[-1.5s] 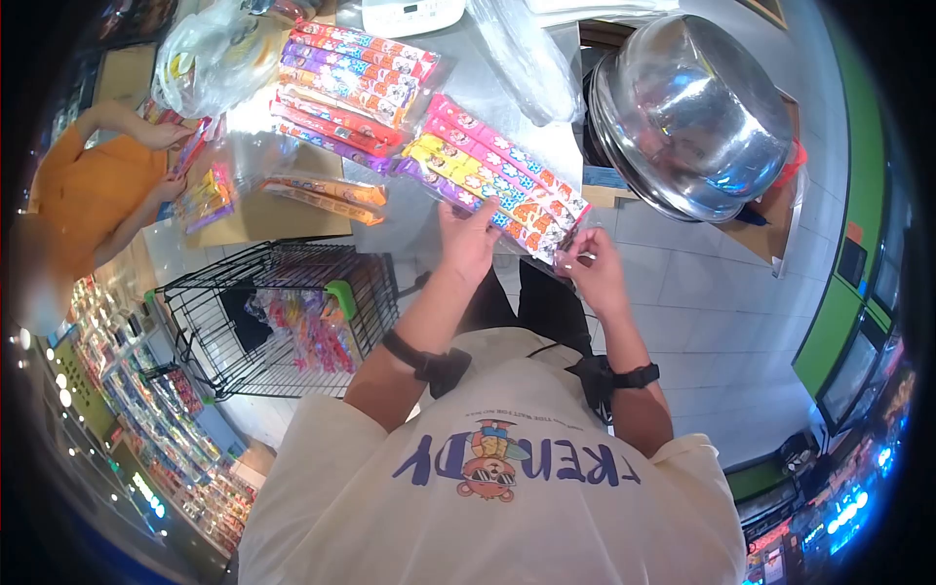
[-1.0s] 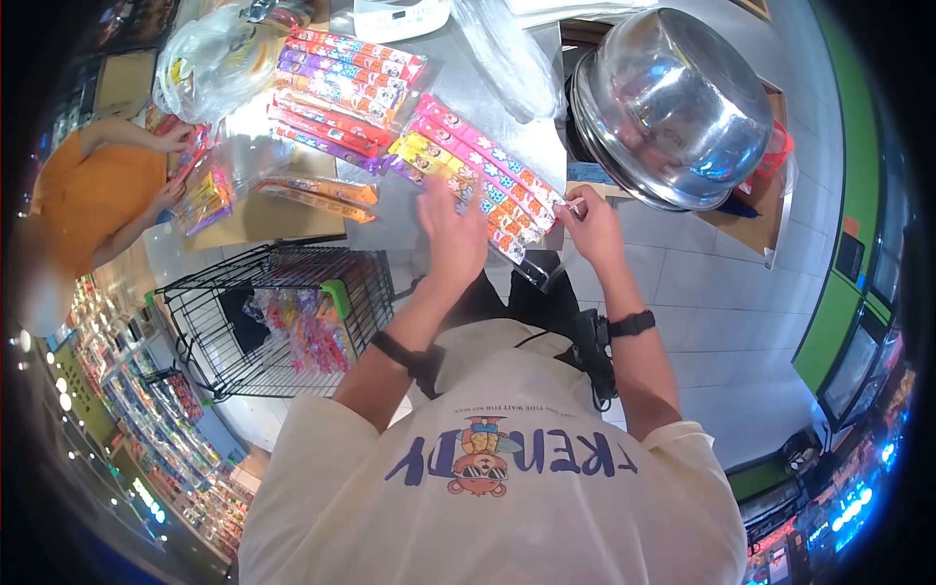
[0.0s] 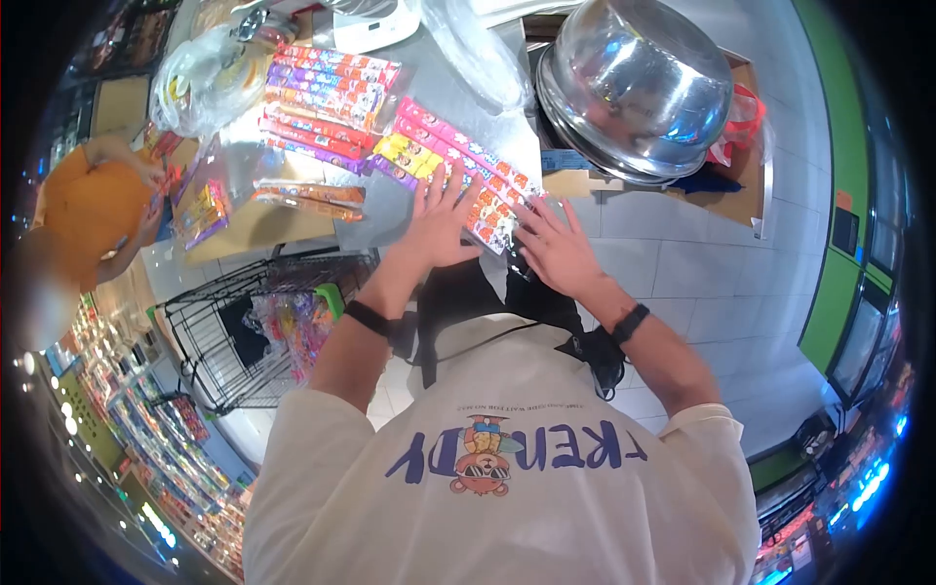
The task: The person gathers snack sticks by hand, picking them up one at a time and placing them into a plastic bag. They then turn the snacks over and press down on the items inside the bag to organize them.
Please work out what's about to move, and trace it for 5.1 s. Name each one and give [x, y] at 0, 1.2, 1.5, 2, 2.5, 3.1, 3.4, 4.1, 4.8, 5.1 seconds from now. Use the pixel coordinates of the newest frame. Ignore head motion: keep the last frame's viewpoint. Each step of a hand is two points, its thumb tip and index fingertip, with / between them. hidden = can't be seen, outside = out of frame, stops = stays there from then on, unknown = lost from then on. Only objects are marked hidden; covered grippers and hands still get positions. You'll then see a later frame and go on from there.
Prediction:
clear plastic bag of colorful snack sticks: [453, 173] [450, 181] [450, 180] [450, 180] [446, 179] [444, 178] [444, 175] [413, 185] [413, 163] [435, 162]
left hand: [478, 237]/[479, 178] [469, 259]/[489, 197] unknown
right hand: [527, 253]/[520, 228] [512, 238]/[511, 239] [513, 235]/[510, 230] [513, 233]/[512, 240] [542, 232]/[553, 232] [488, 255]/[493, 208] [504, 230]/[491, 192] [511, 235]/[485, 224] [447, 164]/[448, 136] [479, 173]/[493, 162]

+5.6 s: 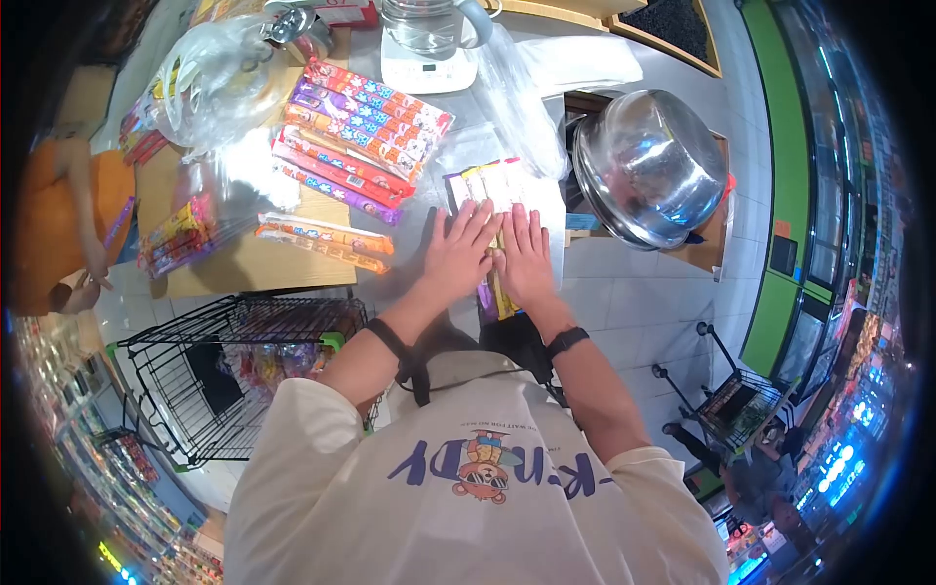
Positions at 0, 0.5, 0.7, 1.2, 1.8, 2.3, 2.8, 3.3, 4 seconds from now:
clear plastic bag of colorful snack sticks: [494, 231] [498, 229] [504, 228] [496, 231] [474, 229] [454, 235] [450, 236] [428, 230] [428, 230]
orange snack stick: [323, 249] [323, 249] [323, 249] [316, 248] [311, 239] [297, 258] [337, 278] [590, 348] [605, 330]
orange snack stick: [328, 233] [328, 233] [328, 233] [321, 232] [316, 229] [301, 246] [348, 270] [577, 332] [604, 341]
left hand: [490, 260]/[496, 216] [494, 254]/[497, 212] [456, 247]/[455, 207] [334, 246]/[318, 254] [343, 216]/[306, 253] [317, 237]/[299, 257] [347, 283]/[341, 261] [579, 376]/[601, 313] [596, 353]/[602, 322]
right hand: [496, 253]/[509, 212] [507, 250]/[513, 215] [520, 267]/[536, 236] [468, 275]/[474, 279] [438, 272]/[434, 278] [435, 290]/[412, 258] [411, 257]/[408, 223] [670, 272]/[662, 266] [701, 270]/[679, 274]

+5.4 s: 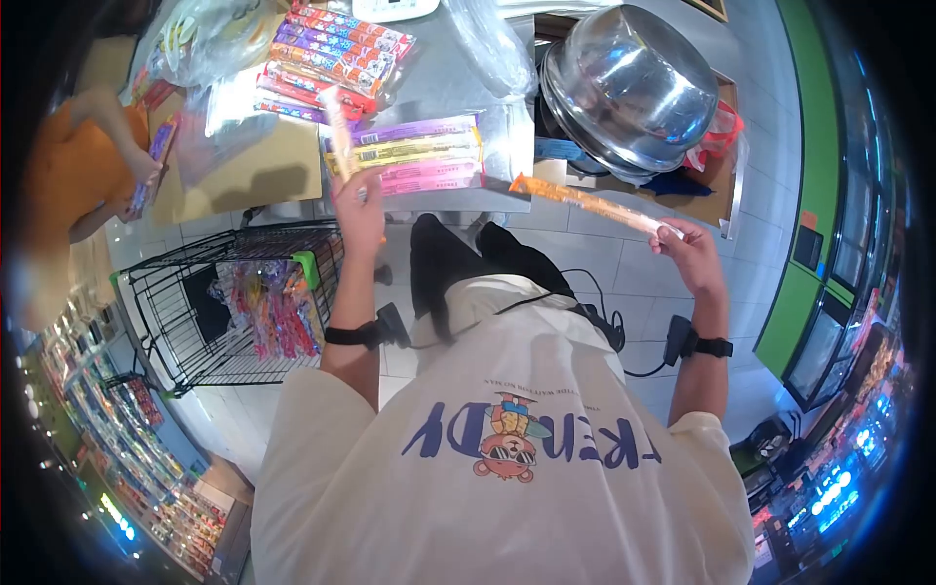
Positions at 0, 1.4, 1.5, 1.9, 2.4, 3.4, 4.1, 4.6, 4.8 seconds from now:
orange snack stick: [597, 206] [399, 185] [352, 194] [311, 184] [276, 150] [292, 159] stops
orange snack stick: [348, 161] [339, 175] [329, 174] [287, 180] [282, 140] [305, 145] stops
red snack stick: [312, 88] [312, 88] [312, 88] [312, 88] [297, 90] [516, 247] [532, 216] [546, 218] [570, 221]
left hand: [375, 179]/[373, 161] [353, 186]/[355, 185] [345, 179]/[342, 174] [290, 169]/[285, 187] [300, 136]/[269, 159] [516, 251]/[528, 237] [463, 227]/[466, 211] [481, 206]/[481, 199] [491, 194]/[492, 184]
right hand: [662, 228]/[652, 223] [463, 198]/[455, 191] [409, 209]/[405, 203] [328, 108]/[327, 93] [329, 101]/[335, 82] [585, 266]/[578, 259] [618, 223]/[618, 218] [608, 227]/[601, 217] [631, 236]/[625, 228]

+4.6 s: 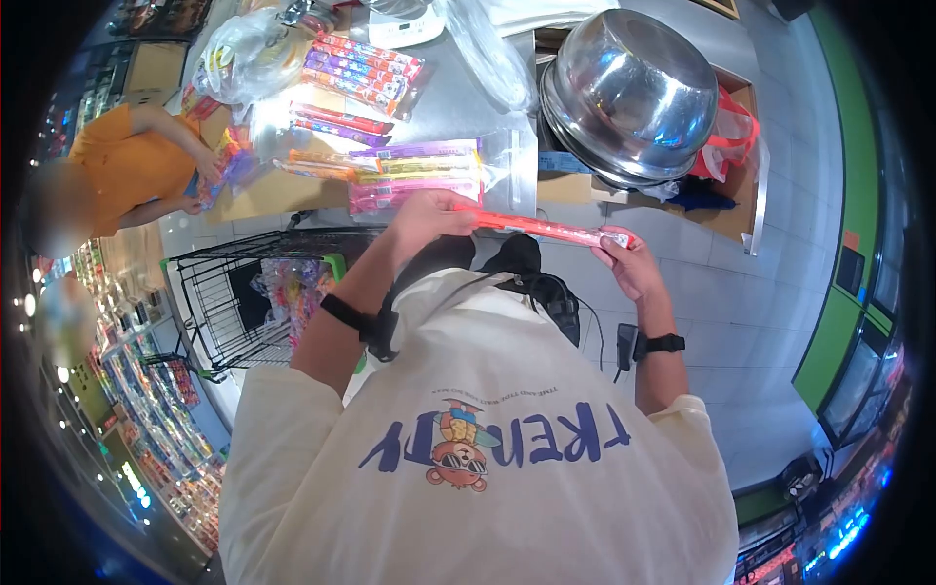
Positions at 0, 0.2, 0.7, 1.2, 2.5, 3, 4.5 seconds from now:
clear plastic bag of colorful snack sticks: [418, 173] [418, 173] [410, 167] [423, 163] [409, 172] [388, 197] [406, 192]
red snack stick: [541, 228] [569, 233] [584, 212] [598, 224] [594, 200] [550, 214] [530, 197]
left hand: [471, 216]/[475, 210] [488, 205]/[492, 196] [495, 183]/[501, 181] [504, 185]/[515, 188] [465, 203]/[459, 179] [444, 199]/[470, 193] [418, 196]/[439, 200]
right hand: [605, 238]/[600, 228] [633, 248]/[628, 240] [645, 237]/[638, 230] [654, 251]/[649, 244] [633, 238]/[628, 233] [600, 266]/[602, 248] [607, 202]/[590, 211]

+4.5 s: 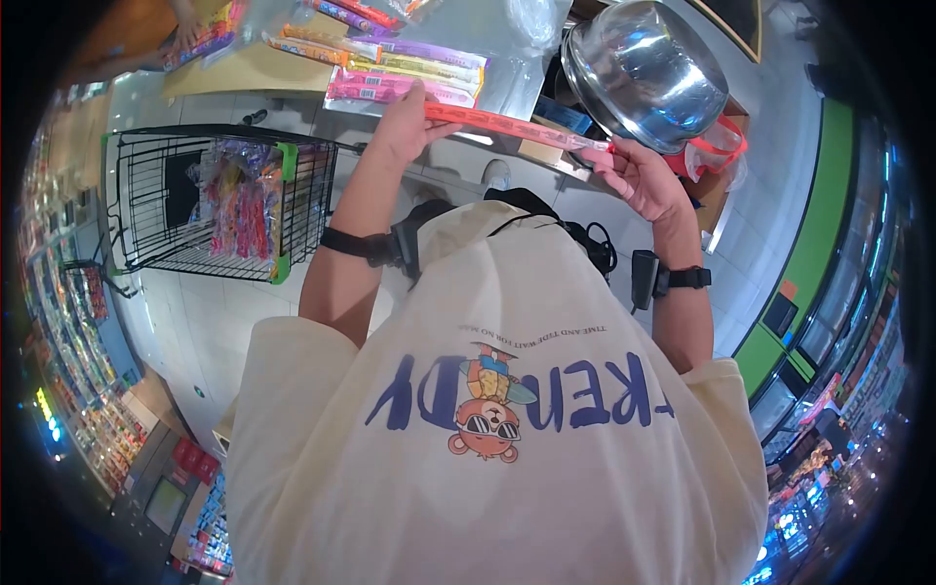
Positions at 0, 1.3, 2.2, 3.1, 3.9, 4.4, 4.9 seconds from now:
red snack stick: [519, 130] [583, 149] [541, 138] [577, 168] [571, 145] [540, 137] [514, 126]
left hand: [421, 83]/[440, 95] [506, 125]/[513, 133] [500, 131]/[500, 135] [517, 133]/[508, 131] [500, 123]/[499, 123] [501, 125]/[503, 124] [499, 125]/[508, 126]
right hand: [616, 140]/[595, 145] [639, 188]/[633, 179] [598, 159]/[592, 151] [626, 195]/[620, 188] [617, 174]/[609, 167] [583, 152]/[575, 147] [568, 142]/[560, 139]

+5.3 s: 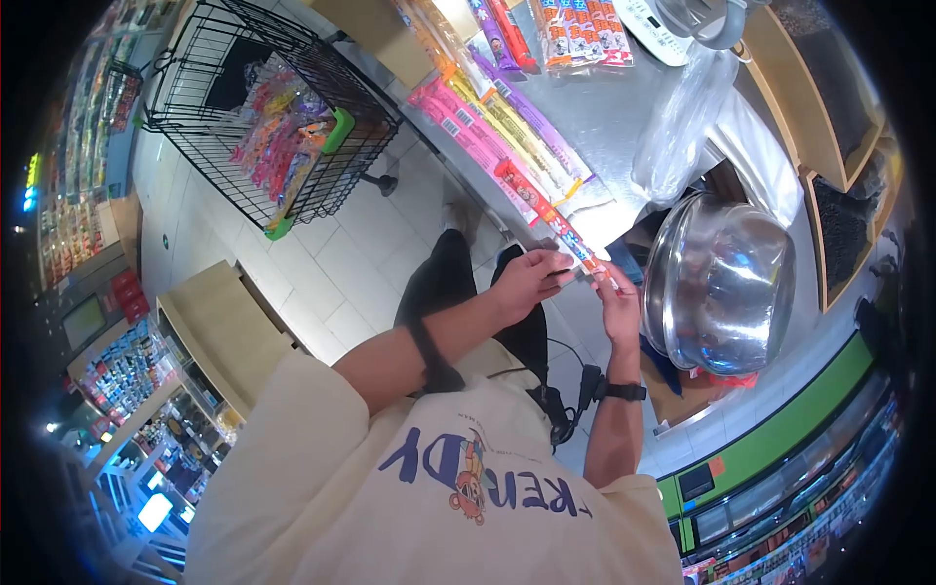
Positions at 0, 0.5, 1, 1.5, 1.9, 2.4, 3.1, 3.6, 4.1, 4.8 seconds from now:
red snack stick: [556, 224] [558, 235] [529, 198] [497, 161] [504, 162] [499, 160] [502, 161] [498, 159] [505, 164] [461, 138]
left hand: [555, 251]/[562, 255] [451, 123]/[411, 104] [450, 115]/[427, 84] [430, 112]/[427, 91] [435, 110]/[433, 99] [419, 96]/[430, 97] [430, 106]/[433, 101] [430, 118]/[439, 109] [437, 136]/[450, 110] [420, 132]/[419, 107]
right hand: [596, 273]/[594, 260] [599, 291]/[596, 279] [579, 252]/[575, 239] [552, 225]/[547, 216] [575, 215]/[573, 212] [569, 217]/[565, 211] [576, 224]/[565, 207] [572, 203]/[552, 192] [619, 239]/[623, 235] [441, 135]/[448, 113]

